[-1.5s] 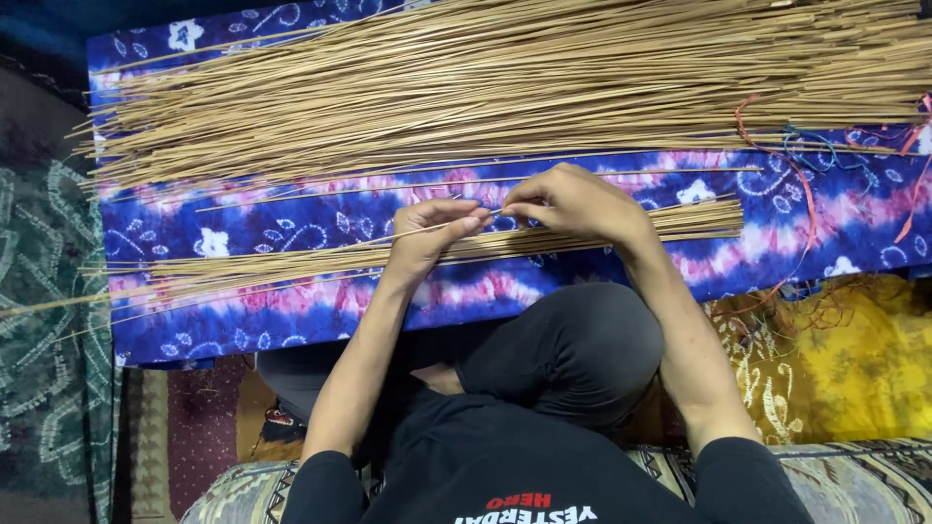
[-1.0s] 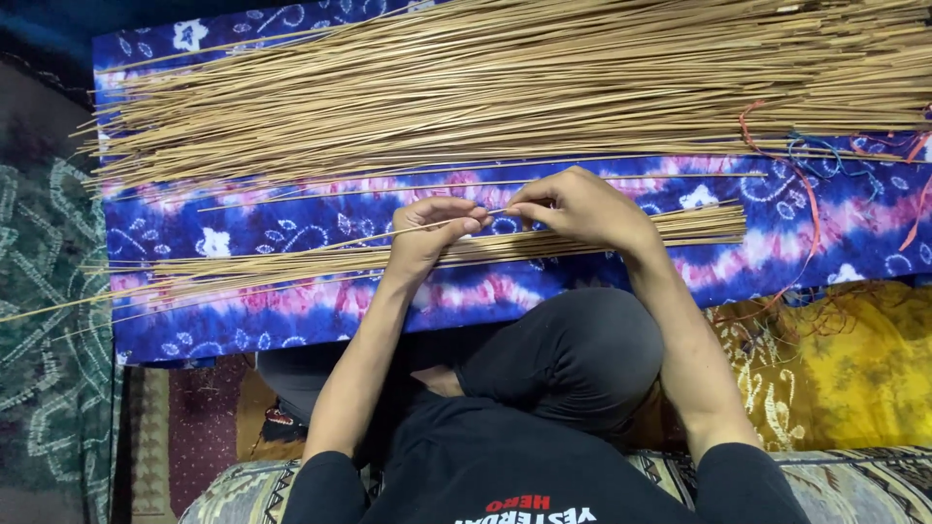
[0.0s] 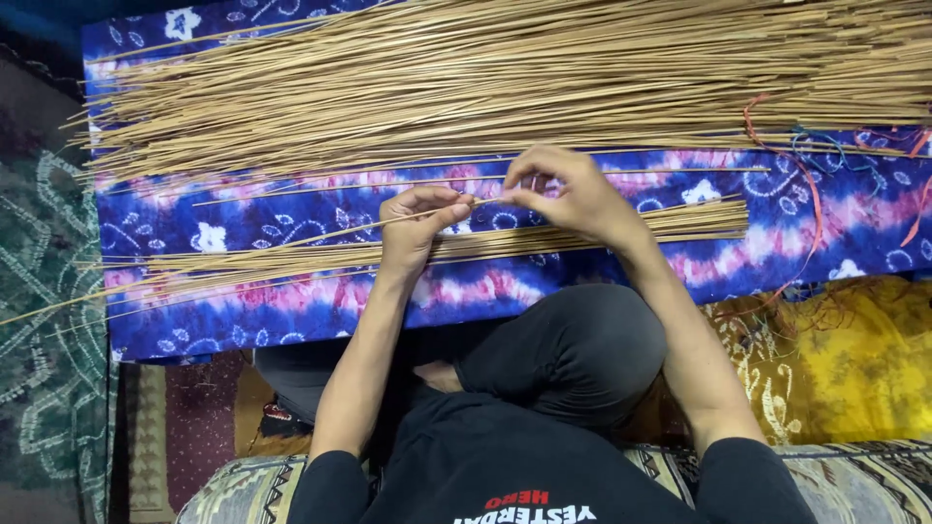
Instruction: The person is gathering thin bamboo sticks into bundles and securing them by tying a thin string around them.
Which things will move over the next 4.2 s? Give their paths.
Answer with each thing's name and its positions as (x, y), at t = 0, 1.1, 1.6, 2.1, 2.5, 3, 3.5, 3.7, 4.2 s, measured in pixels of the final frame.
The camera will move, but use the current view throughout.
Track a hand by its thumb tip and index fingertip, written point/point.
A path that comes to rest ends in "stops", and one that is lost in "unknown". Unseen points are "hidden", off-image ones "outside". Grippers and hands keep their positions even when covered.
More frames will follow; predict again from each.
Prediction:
thin bamboo stick: (269, 249) (270, 243) (268, 244) (266, 245) (265, 240) (271, 253) (275, 248) (276, 233) (274, 218)
left hand: (469, 207)/(455, 191) (473, 213)/(461, 193) (473, 214)/(461, 195) (473, 212)/(463, 194) (473, 214)/(463, 196) (462, 204)/(449, 185) (463, 204)/(452, 189) (479, 211)/(482, 192) (493, 184)/(493, 179)
right hand: (506, 196)/(507, 189) (507, 214)/(509, 206) (505, 213)/(504, 203) (505, 212)/(504, 198) (503, 218)/(496, 192) (519, 189)/(507, 181) (516, 188)/(507, 184) (518, 178)/(509, 172) (524, 180)/(515, 172)

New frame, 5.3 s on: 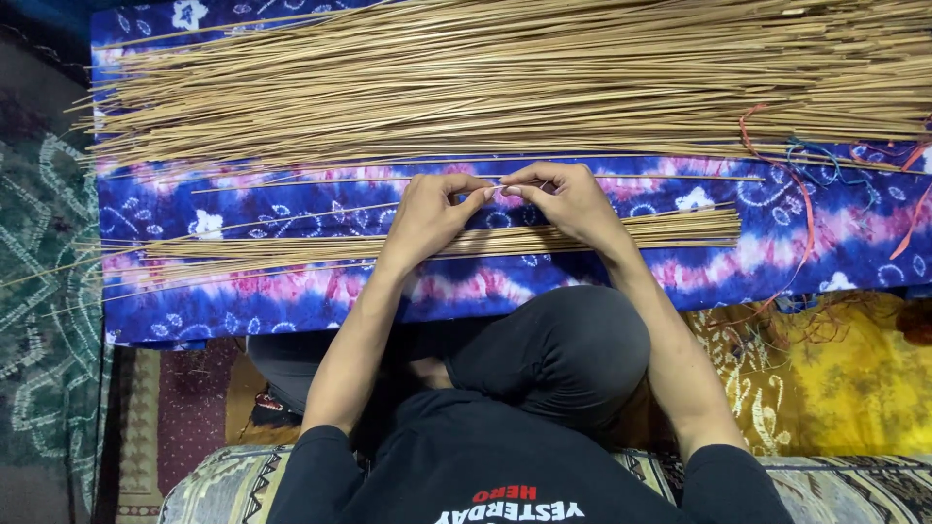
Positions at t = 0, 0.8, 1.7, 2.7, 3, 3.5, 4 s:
thin bamboo stick: (265, 221) (265, 222) (268, 219) (273, 207) (272, 205) (287, 235) (284, 234)
left hand: (485, 198)/(492, 191) (485, 207)/(477, 207) (482, 199)/(473, 202) (497, 202)/(460, 208) (517, 199)/(466, 204) (494, 206)/(502, 203) (497, 210)/(491, 210)
right hand: (516, 194)/(506, 186) (513, 204)/(504, 195) (518, 194)/(512, 183) (516, 211)/(508, 199) (520, 212)/(506, 197) (540, 196)/(530, 184) (534, 199)/(524, 192)

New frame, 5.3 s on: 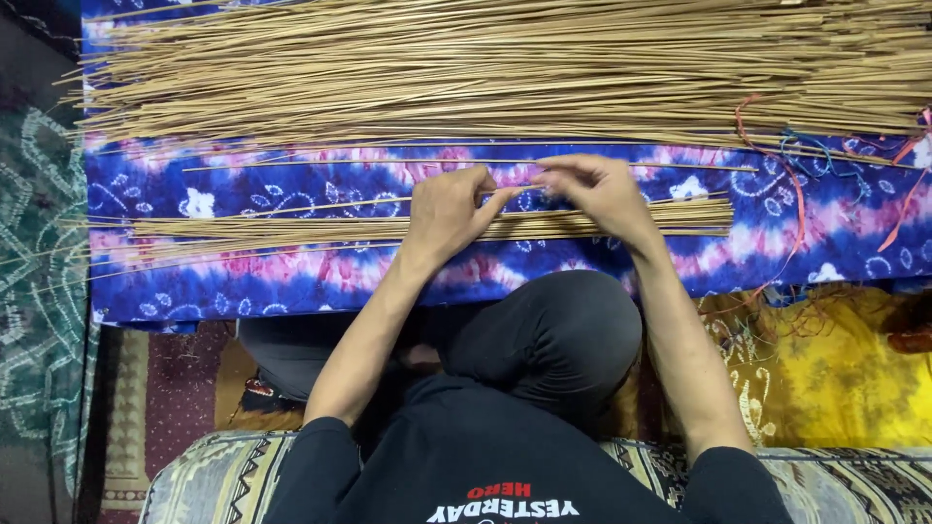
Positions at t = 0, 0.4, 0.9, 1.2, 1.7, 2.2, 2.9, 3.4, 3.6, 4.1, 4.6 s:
thin bamboo stick: (280, 210) (281, 235) (319, 223) (354, 223) (387, 229) hidden hidden hidden hidden hidden hidden
thin bamboo stick: hidden hidden hidden hidden hidden hidden hidden hidden (396, 131) (387, 149) (357, 162)
left hand: (513, 195)/(489, 196) (503, 196)/(505, 195) (477, 201)/(486, 197) (473, 215)/(473, 211) (497, 222)/(494, 218) (490, 236)/(487, 232) (476, 153)/(474, 147) (463, 134)/(455, 138) (454, 130)/(447, 126) (479, 148)/(494, 140) (491, 160)/(471, 164)
right hand: (543, 178)/(535, 168) (534, 198)/(530, 187) (570, 197)/(548, 184) (568, 206)/(565, 202) (583, 221)/(581, 210) (582, 241)/(584, 218) (552, 145)/(560, 144) (547, 144)/(550, 133) (559, 131)/(548, 120) (543, 149)/(528, 133) (543, 149)/(539, 147)

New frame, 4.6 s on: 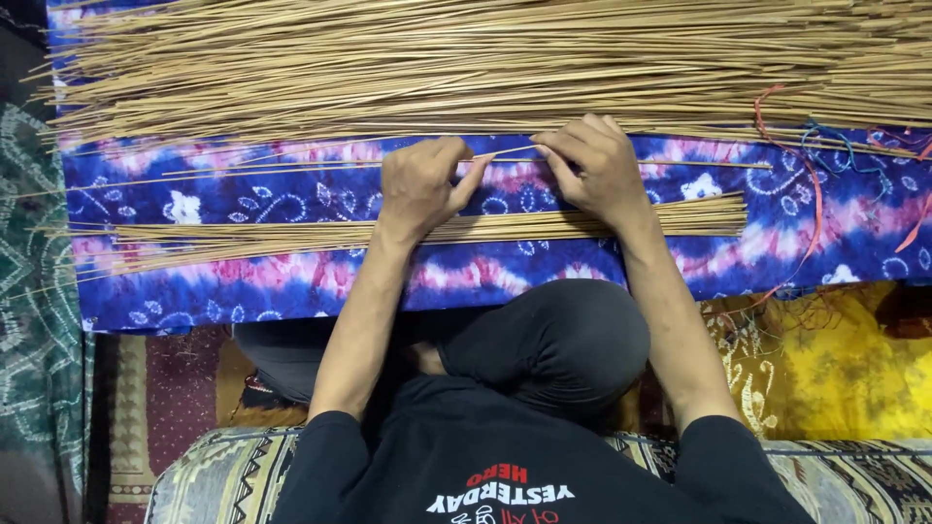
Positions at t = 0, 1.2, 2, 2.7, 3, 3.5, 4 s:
thin bamboo stick: (342, 164) (323, 182) (293, 188) (283, 169) (282, 170) (281, 194) (307, 201)
left hand: (485, 160)/(464, 164) (487, 167)/(459, 171) (490, 170)/(480, 171) (486, 172)/(488, 172) (484, 170)/(486, 169) (496, 173)/(506, 172) (481, 176)/(490, 170)
right hand: (540, 146)/(536, 144) (543, 156)/(538, 155) (558, 159)/(555, 159) (547, 176)/(548, 157) (583, 149)/(581, 154) (531, 179)/(532, 160) (562, 166)/(547, 162)

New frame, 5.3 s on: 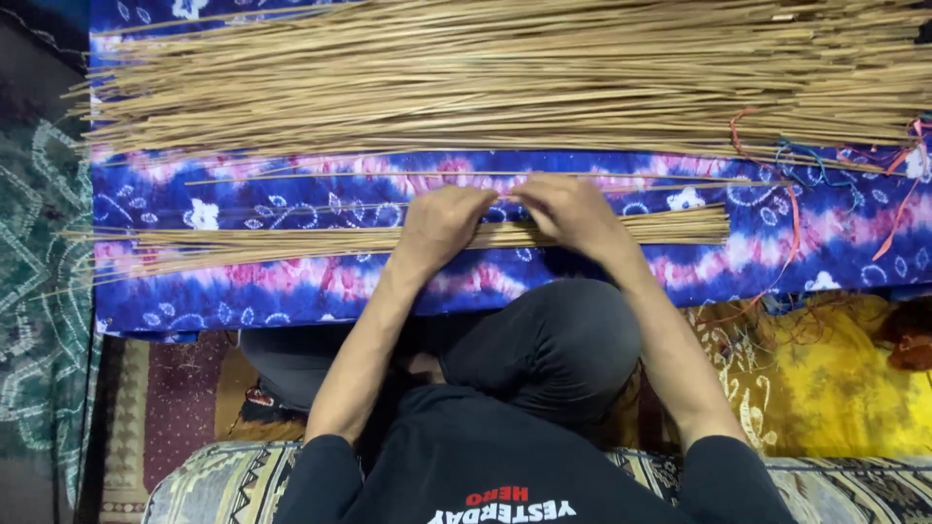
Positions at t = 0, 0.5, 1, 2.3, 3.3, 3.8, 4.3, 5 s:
thin bamboo stick: (371, 205) (398, 206) (424, 203) (477, 206) (465, 185) (445, 189) (409, 183) (389, 197)
left hand: (486, 200)/(492, 198) (470, 201)/(478, 197) (468, 204)/(476, 199) (483, 207)/(495, 205) (442, 193)/(447, 164) (435, 191)/(449, 187) (387, 176)/(398, 175) (422, 187)/(435, 188)
right hand: (522, 202)/(516, 198) (524, 199)/(519, 198) (531, 201)/(525, 202) (510, 210)/(508, 211) (470, 190)/(462, 191) (486, 196)/(480, 201) (483, 179)/(478, 186) (477, 186)/(469, 191)

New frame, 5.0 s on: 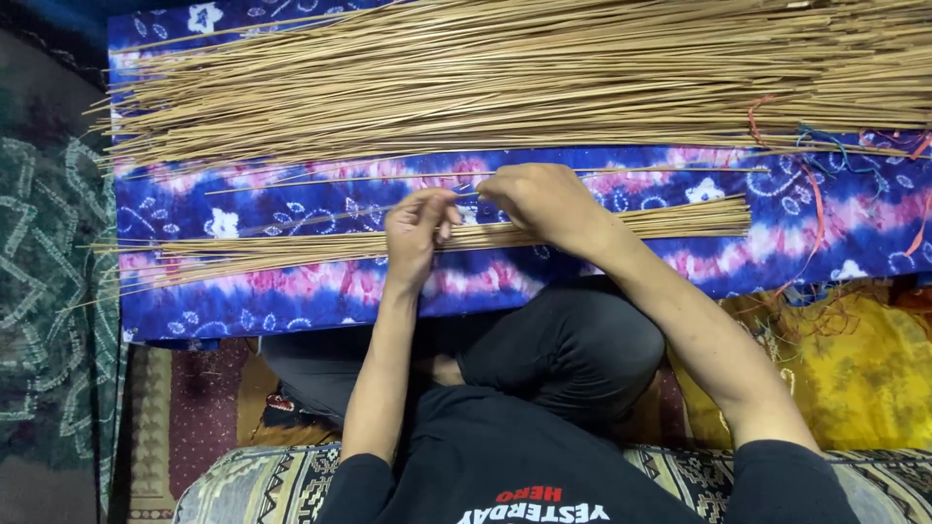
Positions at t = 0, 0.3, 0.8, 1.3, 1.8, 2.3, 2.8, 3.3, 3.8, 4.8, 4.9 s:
thin bamboo stick: (408, 205) (405, 205) (374, 202) (403, 220) (338, 204) (364, 230) (316, 219) (318, 243) (296, 232) (295, 256) (294, 260)
left hand: (440, 194)/(453, 194) (448, 193)/(459, 194) (420, 187)/(436, 187) (462, 200)/(475, 199) (425, 188)/(438, 182) (469, 202)/(478, 198) (438, 191)/(449, 187) (470, 207)/(482, 203) (444, 201)/(457, 195) (453, 202)/(468, 199) (442, 200)/(455, 200)
right hand: (497, 192)/(488, 197) (494, 189)/(488, 195) (501, 184)/(494, 189) (489, 194)/(482, 199) (498, 188)/(489, 191) (498, 199)/(491, 205) (507, 191)/(500, 197) (503, 205)/(499, 213) (495, 197)/(502, 209) (508, 193)/(516, 203) (530, 159)/(519, 168)

